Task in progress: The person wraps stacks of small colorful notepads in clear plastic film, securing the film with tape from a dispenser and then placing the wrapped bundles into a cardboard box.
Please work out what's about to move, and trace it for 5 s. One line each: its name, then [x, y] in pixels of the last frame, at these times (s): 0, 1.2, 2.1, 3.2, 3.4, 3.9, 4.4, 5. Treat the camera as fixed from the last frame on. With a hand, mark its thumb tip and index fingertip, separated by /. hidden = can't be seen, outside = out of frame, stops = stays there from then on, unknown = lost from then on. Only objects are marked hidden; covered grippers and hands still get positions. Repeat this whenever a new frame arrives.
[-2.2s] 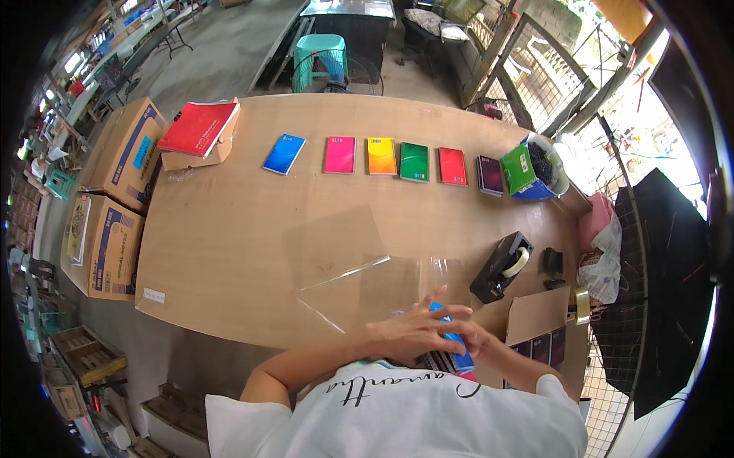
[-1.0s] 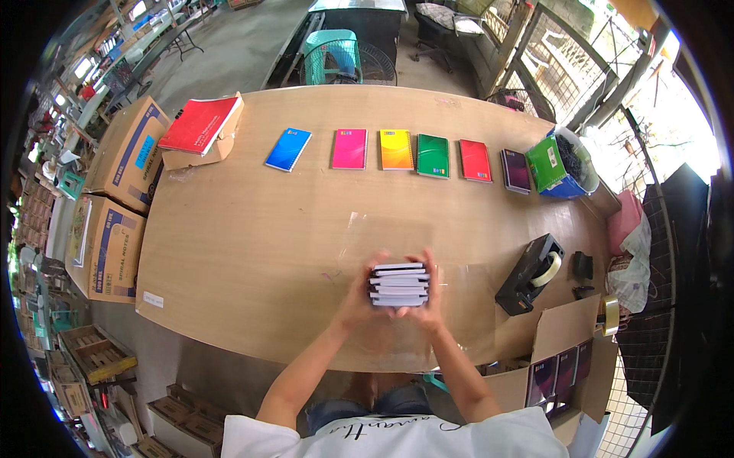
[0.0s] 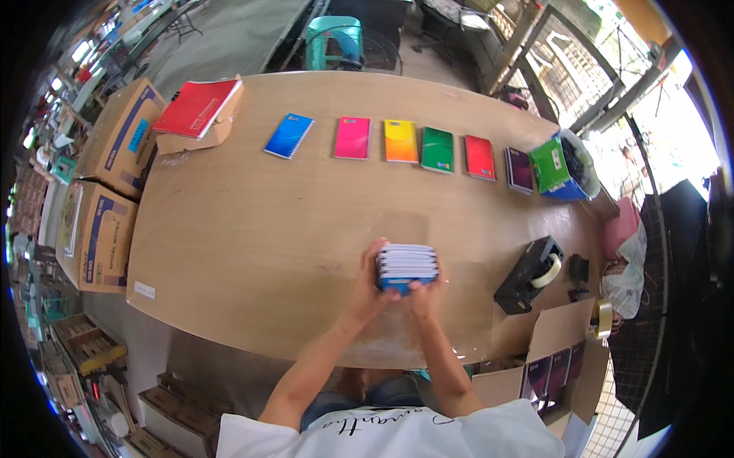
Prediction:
stack of small spiral notepads with blue top cover: [407, 267] [395, 278] stops
clear plastic film sheet: [396, 309] [379, 315] [386, 321] [400, 322] [405, 284] [403, 276] [400, 276] [401, 268]
left hand: [404, 301]/[382, 254] [369, 334]/[355, 300] [350, 309]/[352, 305] [372, 322]/[378, 306] [368, 300]/[365, 282] [411, 327]/[418, 296] [407, 332]/[416, 300] [409, 320]/[414, 286]
right hand: [409, 278]/[421, 254] [372, 275]/[386, 246] [397, 338]/[400, 322] [438, 329]/[435, 324] [446, 295]/[447, 292] [417, 246]/[422, 242] [406, 225]/[413, 221] [410, 237]/[406, 233]

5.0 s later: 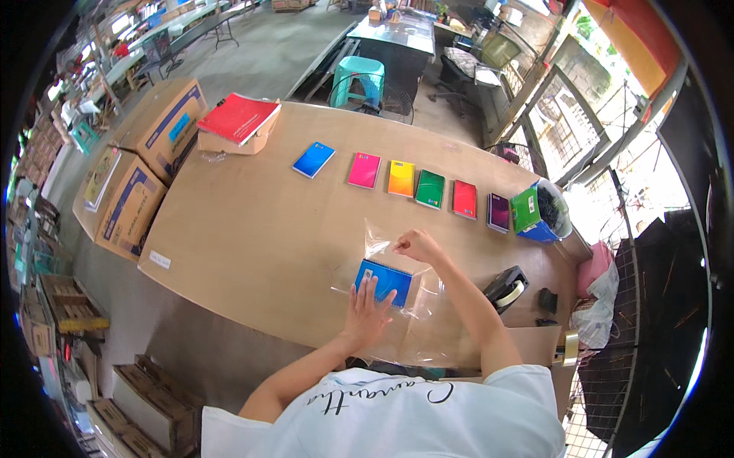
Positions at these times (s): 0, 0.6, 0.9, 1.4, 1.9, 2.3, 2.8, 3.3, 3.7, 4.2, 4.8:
stack of small spiral notepads with blue top cover: [384, 283] [374, 276] [375, 276] [387, 280] [389, 282] [387, 284] [384, 283] [381, 282] [386, 282] [383, 284] [385, 302]
clear plastic film sheet: [388, 273] [374, 277] [375, 277] [388, 281] [388, 283] [386, 283] [392, 286] [387, 285] [387, 283] [385, 285] [384, 307]
left hand: [389, 320]/[396, 290] [393, 319]/[390, 282] [393, 316]/[384, 279] [356, 302]/[362, 276] [363, 295]/[370, 277] [373, 302]/[380, 284] [369, 300]/[379, 283] [370, 301]/[378, 283] [375, 305]/[383, 286] [351, 307]/[347, 297] [382, 322]/[359, 283]
right hand: [398, 255]/[396, 252] [387, 283]/[385, 282] [386, 285]/[385, 285] [382, 304]/[386, 283] [382, 306]/[387, 286] [419, 291]/[415, 279] [501, 312]/[500, 316] [469, 316]/[464, 314] [388, 294]/[422, 272] [392, 274]/[418, 249] [378, 319]/[405, 286]

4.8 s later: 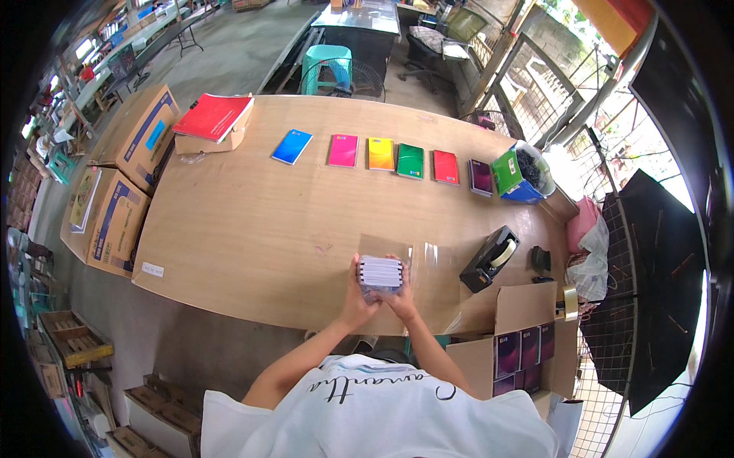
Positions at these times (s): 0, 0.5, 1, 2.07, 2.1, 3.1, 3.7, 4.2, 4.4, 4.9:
clear plastic film sheet: [380, 278] [378, 279] [376, 277] [380, 270] [380, 270] [381, 276] [385, 277] [385, 268] [391, 265] [366, 271]
left hand: [380, 294]/[352, 258] [341, 286]/[369, 276] [352, 293]/[383, 280] [383, 273]/[365, 237] [383, 273]/[366, 238] [379, 274]/[375, 273] [382, 276]/[378, 277] [380, 282]/[389, 237] [383, 278]/[387, 230] [346, 283]/[347, 244]
right hand: [375, 291]/[398, 255] [405, 276]/[398, 269] [375, 274]/[393, 223] [389, 262]/[391, 236] [391, 255]/[393, 233] [489, 270]/[486, 273] [431, 268]/[423, 276] [377, 287]/[382, 296] [374, 295]/[368, 288] [381, 292]/[389, 259]

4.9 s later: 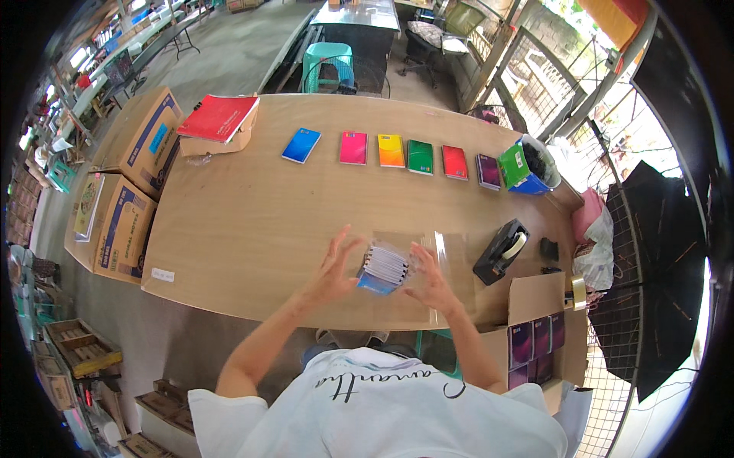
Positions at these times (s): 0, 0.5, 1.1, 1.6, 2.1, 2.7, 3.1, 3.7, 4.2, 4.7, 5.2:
left hand: [365, 280]/[365, 242] [382, 287]/[366, 246] [371, 295]/[367, 269] [360, 303]/[376, 281] [379, 286]/[370, 262] [379, 284]/[374, 274] [380, 278]/[370, 274] [379, 278]/[367, 261] [373, 279]/[371, 275] [373, 275]/[370, 275] [379, 278]/[378, 275]
right hand: [400, 288]/[407, 256] [381, 292]/[388, 249] [407, 281]/[399, 269] [378, 266]/[366, 254] [376, 271]/[376, 231] [379, 269]/[374, 242] [391, 248]/[388, 238] [388, 283]/[383, 280] [500, 259]/[498, 262] [481, 277]/[477, 280] [389, 282]/[392, 296]

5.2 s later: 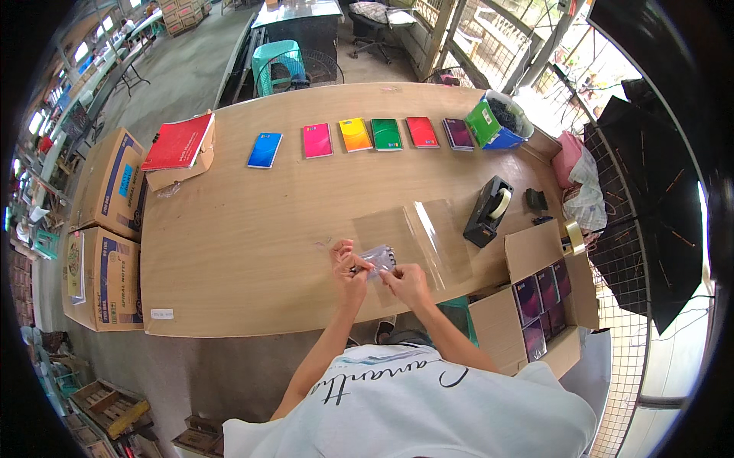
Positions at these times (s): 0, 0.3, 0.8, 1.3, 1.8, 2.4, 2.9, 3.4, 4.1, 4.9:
stack of small spiral notepads with blue top cover: [375, 262] [368, 258] [501, 287] [545, 329] hidden hidden hidden hidden hidden hidden
clear plastic film sheet: [375, 262] [368, 258] [501, 287] [545, 329] hidden hidden hidden hidden hidden hidden
clear plastic film sheet: [411, 248] [411, 248] [412, 243] [396, 257] [378, 259] [389, 265] stops
blue notepad: [265, 150] [265, 150] [265, 150] [265, 150] [265, 150] [265, 150] [269, 150] [333, 175] [330, 173] [362, 190]
pink notepad: [317, 140] [317, 140] [317, 140] [317, 140] [317, 140] [317, 140] [316, 141] [315, 159] [341, 161] [374, 169]
yellow-orange notepad: [354, 135] [354, 135] [354, 135] [354, 135] [354, 135] [354, 135] [354, 135] [354, 135] [350, 186] [365, 190]
green notepad: [387, 134] [387, 134] [387, 134] [387, 134] [387, 134] [387, 134] [387, 134] [387, 134] [387, 134] [352, 168]
left hand: [369, 266]/[367, 263] [371, 277]/[353, 241] [394, 273]/[396, 247] [396, 305]/[387, 272] [381, 307]/[374, 271] [283, 194]/[284, 179] [268, 152]/[266, 147] [310, 162]/[311, 159] [332, 175]/[345, 176] [345, 163]/[353, 165]
right hand: [379, 267]/[386, 281] [379, 270]/[386, 281] [507, 300]/[514, 287] [548, 335]/[554, 321] [415, 317]/[398, 293] [430, 271]/[416, 261] [322, 142]/[337, 134] [346, 137]/[359, 128] [364, 131]/[373, 128] [399, 139]/[408, 140]

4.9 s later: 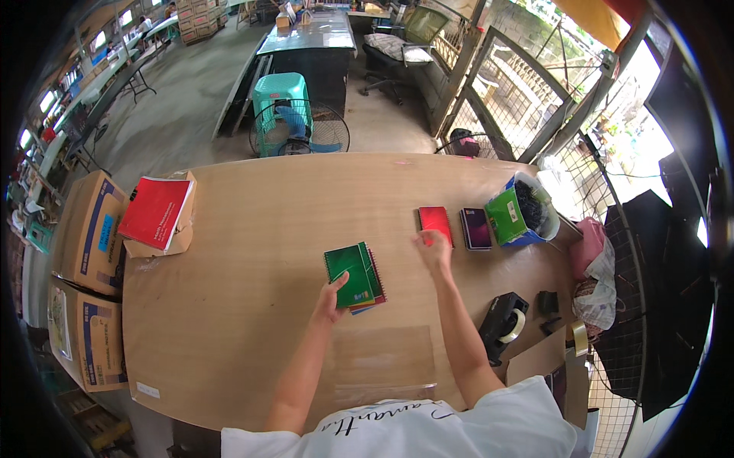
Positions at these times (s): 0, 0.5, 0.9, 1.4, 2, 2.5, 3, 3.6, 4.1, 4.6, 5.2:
blue notepad: [361, 309] [365, 304] hidden hidden hidden [435, 386] hidden hidden hidden hidden [394, 397]
green notepad: [351, 275] [358, 269] [338, 268] [349, 264] hidden hidden hidden hidden hidden hidden hidden
red notepad: [435, 226] [419, 232] [365, 283] [375, 281] [414, 344] hidden hidden hidden hidden hidden hidden
dark purple notepad: [476, 228] [476, 228] [475, 228] [477, 235] [383, 367] hidden hidden hidden hidden hidden hidden
stack of small colorful spiral notepads: hidden hidden hidden hidden [387, 358] [429, 378] [385, 372] [388, 386] [381, 386] [389, 385] [395, 378]
left hand: [343, 274]/[353, 270] [350, 267]/[354, 262] [357, 282]/[360, 277] [370, 281]/[368, 271] [383, 381]/[381, 348] [377, 405]/[365, 367] [390, 396]/[364, 351] [392, 408]/[369, 362] [391, 404]/[373, 366] [392, 402]/[375, 365] [396, 410]/[372, 368]
right hand: [410, 241]/[420, 239] [417, 232]/[430, 225] [475, 223]/[494, 225] [478, 228]/[483, 231] [441, 341]/[408, 338] [431, 397]/[439, 366] [393, 405]/[407, 346] [394, 412]/[404, 359] [373, 428]/[405, 368] [396, 413]/[410, 363] [397, 388]/[406, 357]

